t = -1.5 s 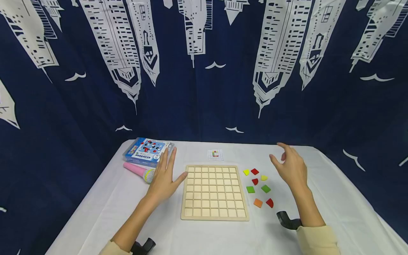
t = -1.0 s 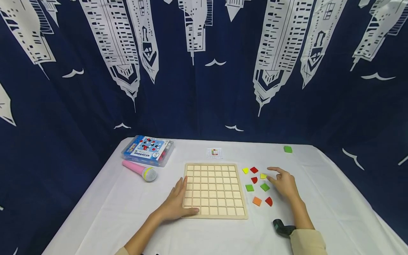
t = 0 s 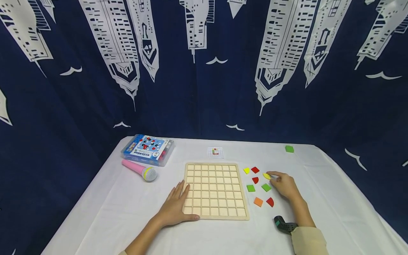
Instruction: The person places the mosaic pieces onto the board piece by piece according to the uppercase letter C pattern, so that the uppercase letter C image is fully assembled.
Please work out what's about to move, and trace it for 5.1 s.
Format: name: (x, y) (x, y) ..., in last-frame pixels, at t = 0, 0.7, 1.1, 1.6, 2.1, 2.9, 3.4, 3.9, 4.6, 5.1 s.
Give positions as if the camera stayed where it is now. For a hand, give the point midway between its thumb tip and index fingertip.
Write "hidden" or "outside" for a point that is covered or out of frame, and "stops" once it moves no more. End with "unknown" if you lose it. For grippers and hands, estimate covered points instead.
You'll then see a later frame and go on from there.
yellow quarter-circle tile: (266, 176) (264, 176) (265, 176) (264, 176) (256, 170) (220, 172) stops
right hand: (274, 176) (269, 176) (273, 179) (270, 177) (262, 172) (224, 172) (223, 173) (224, 172) (260, 166) (264, 171)

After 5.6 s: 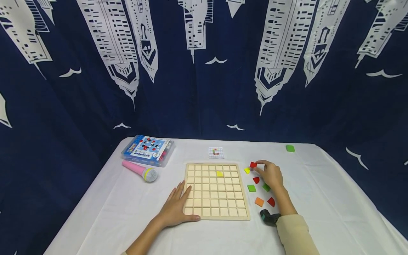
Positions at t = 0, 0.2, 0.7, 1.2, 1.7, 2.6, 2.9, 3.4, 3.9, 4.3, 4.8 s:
red square tile: (253, 165) (242, 161) (215, 163) (212, 173) stops
yellow quarter-circle tile: (247, 171) (247, 171) (247, 171) (247, 171) (247, 171) (247, 170) (249, 169) (248, 170) (241, 167) (214, 166) (205, 172)
right hand: (260, 166) (249, 162) (222, 163) (219, 172) (219, 173) (253, 170) (256, 169) (252, 170) (247, 167) (220, 166) (210, 172)

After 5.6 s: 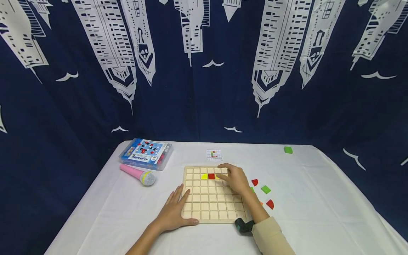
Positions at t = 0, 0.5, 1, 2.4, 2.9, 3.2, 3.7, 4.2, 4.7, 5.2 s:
green square tile: (266, 189) (266, 189) (266, 189) (225, 179) (206, 179) (204, 182) stops
right hand: (222, 171) (261, 177) (270, 186) (232, 180) (212, 179) (210, 182) (211, 182) (212, 186) (239, 183) (256, 191)

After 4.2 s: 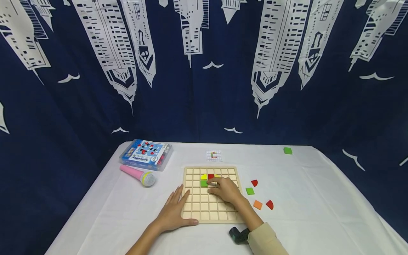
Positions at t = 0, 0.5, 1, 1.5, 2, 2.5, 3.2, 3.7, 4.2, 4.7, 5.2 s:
green square tile: (250, 191) (250, 191) (250, 191) (242, 185) (215, 186) (204, 189) stops
red quarter-circle tile: (270, 205) (270, 205) (270, 205) (270, 205) (270, 205) (270, 205) (270, 205) (270, 205) (270, 205) (270, 204) (264, 194)
right hand: (212, 186) (239, 183) (256, 192) (247, 186) (220, 187) (208, 190) (211, 189) (236, 179) (268, 191) (274, 201) (270, 193)

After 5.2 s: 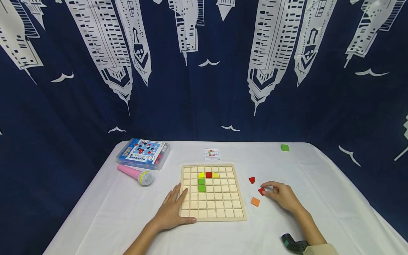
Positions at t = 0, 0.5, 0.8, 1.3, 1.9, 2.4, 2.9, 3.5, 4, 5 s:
red quarter-circle tile: (261, 191) (263, 190) (262, 189) (262, 190) (255, 187) (219, 186) (202, 195) stops
orange square tile: (255, 202) (255, 202) (255, 202) (255, 202) (255, 202) (255, 202) (255, 202) (255, 202) (251, 198) (244, 191)
right hand: (267, 190) (269, 191) (264, 188) (268, 191) (261, 188) (226, 188) (208, 195) (209, 195) (235, 191) (250, 193)

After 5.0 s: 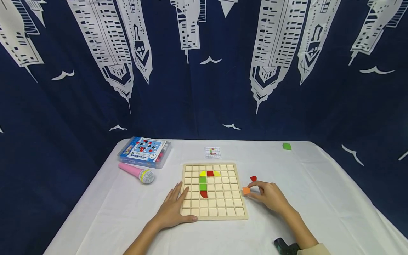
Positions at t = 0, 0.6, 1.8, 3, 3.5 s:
orange square tile: (246, 191) (213, 193) stops
right hand: (251, 192) (219, 194) (258, 179) (255, 179) unknown

